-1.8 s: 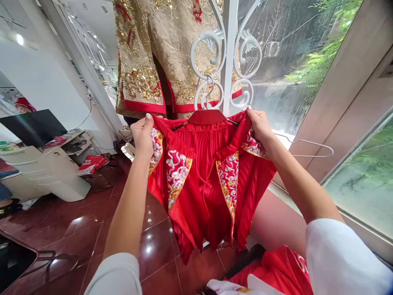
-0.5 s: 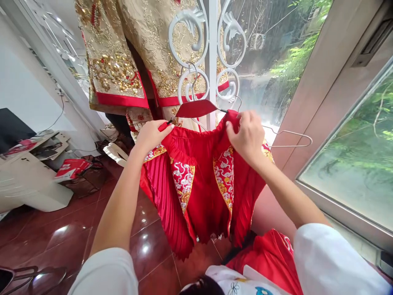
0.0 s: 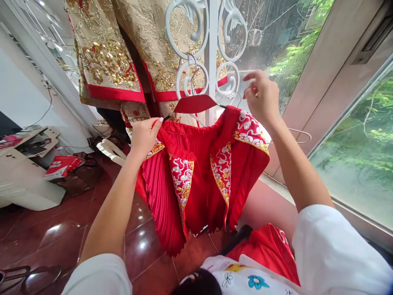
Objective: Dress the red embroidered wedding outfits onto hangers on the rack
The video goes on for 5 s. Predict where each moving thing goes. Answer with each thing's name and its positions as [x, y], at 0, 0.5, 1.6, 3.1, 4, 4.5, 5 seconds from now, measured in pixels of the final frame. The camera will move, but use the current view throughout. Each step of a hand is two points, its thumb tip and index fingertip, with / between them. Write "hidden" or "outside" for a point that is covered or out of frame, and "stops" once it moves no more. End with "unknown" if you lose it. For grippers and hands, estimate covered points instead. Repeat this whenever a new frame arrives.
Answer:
red embroidered pleated skirt: [200, 176] [191, 176] [184, 171] [188, 166] [188, 163] [186, 161] [187, 159]
left hand: [162, 119]/[162, 130] [150, 117]/[155, 125] [184, 177]/[183, 180] [202, 205]/[200, 207] [199, 202]/[200, 204] [200, 208]/[202, 208] [198, 206]/[200, 207]
right hand: [244, 86]/[239, 82] [225, 109]/[230, 120] [225, 129]/[228, 114] [198, 199]/[197, 203] [200, 196]/[202, 201] [199, 198]/[198, 202] [196, 197]/[197, 203]

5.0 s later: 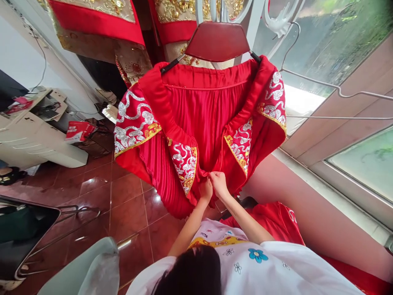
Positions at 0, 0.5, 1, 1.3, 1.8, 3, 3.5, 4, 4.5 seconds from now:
red embroidered pleated skirt: [200, 133] [200, 133] [198, 126] [197, 127] [199, 134] [208, 156] [215, 155] [217, 158] [218, 151]
right hand: [210, 175]/[210, 180] [210, 180]/[209, 185] [216, 185]/[218, 192] [220, 179]/[218, 184] [219, 155]/[217, 163] [255, 96]/[265, 51] [283, 63]/[273, 68] [287, 53]/[288, 78] [328, 52]/[301, 84]

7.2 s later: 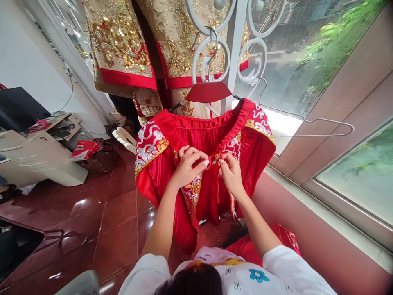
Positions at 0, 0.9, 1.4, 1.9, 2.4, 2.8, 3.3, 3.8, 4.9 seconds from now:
left hand: [208, 162]/[209, 165] [192, 166]/[198, 163] [207, 167]/[211, 162] [221, 214]/[224, 214] [219, 233]/[227, 220] [206, 200]/[208, 187] [160, 190]/[165, 186] [215, 177]/[219, 175] [219, 184]/[222, 170]
right hand: [220, 160]/[220, 162] [216, 174]/[215, 179] [220, 177]/[217, 178] [227, 181]/[226, 184] [213, 189]/[211, 193] [215, 193]/[218, 196] [215, 194]/[223, 199] [214, 196]/[215, 199] [219, 197]/[220, 204]

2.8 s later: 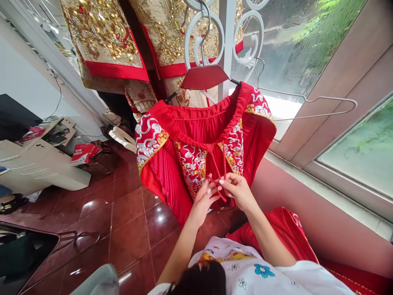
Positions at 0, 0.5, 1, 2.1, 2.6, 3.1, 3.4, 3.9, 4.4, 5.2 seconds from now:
red embroidered pleated skirt: [204, 152] [204, 151] [206, 149] [204, 152] [204, 154] [207, 156] [206, 159] [206, 163] [206, 161] [206, 159]
left hand: [211, 189]/[212, 176] [165, 182]/[169, 178] [218, 164]/[222, 161] [223, 172]/[224, 158] [188, 182]/[186, 179] [112, 194]/[114, 193] [184, 166]/[186, 161] [213, 144]/[213, 148] [214, 142]/[204, 147] [176, 134]/[169, 137]
right hand: [219, 181]/[222, 184] [219, 182]/[227, 187] [218, 184]/[219, 187] [223, 184]/[225, 191] [248, 158]/[246, 147] [238, 139]/[237, 140] [224, 140]/[222, 137] [218, 138]/[222, 139] [219, 140]/[226, 148] [238, 115]/[243, 123]

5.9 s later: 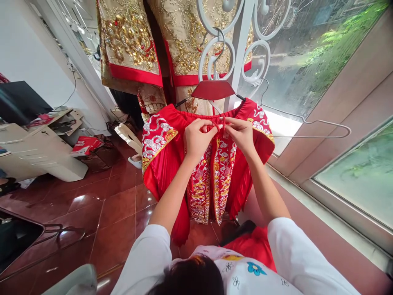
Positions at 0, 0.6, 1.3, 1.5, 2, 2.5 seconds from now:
red embroidered pleated skirt: [207, 162] [207, 161] [206, 165] [207, 164] [216, 164] [214, 163]
left hand: [216, 124]/[213, 126] [212, 135]/[213, 134] [210, 132]/[208, 130] [203, 131]/[199, 131] [210, 133]/[206, 131] [206, 136]/[206, 136]
right hand: [223, 125]/[219, 119] [217, 128]/[211, 129] [228, 126]/[229, 129] [236, 129]/[237, 125] [240, 129]/[237, 124] [241, 137]/[242, 138]

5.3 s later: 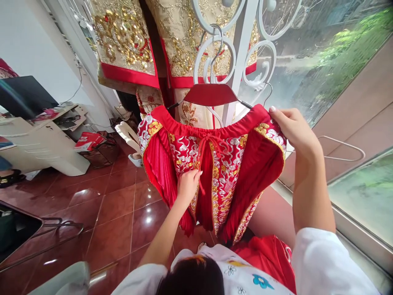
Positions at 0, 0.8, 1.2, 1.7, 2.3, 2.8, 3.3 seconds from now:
red embroidered pleated skirt: [211, 168] [204, 172] [204, 173] [203, 163] [204, 169] [204, 171] [204, 167]
left hand: [200, 173]/[199, 180] [209, 145]/[214, 134] [205, 152]/[207, 153] [208, 210]/[206, 212] [188, 197]/[188, 201] [213, 161]/[213, 167] [211, 177]/[214, 188]

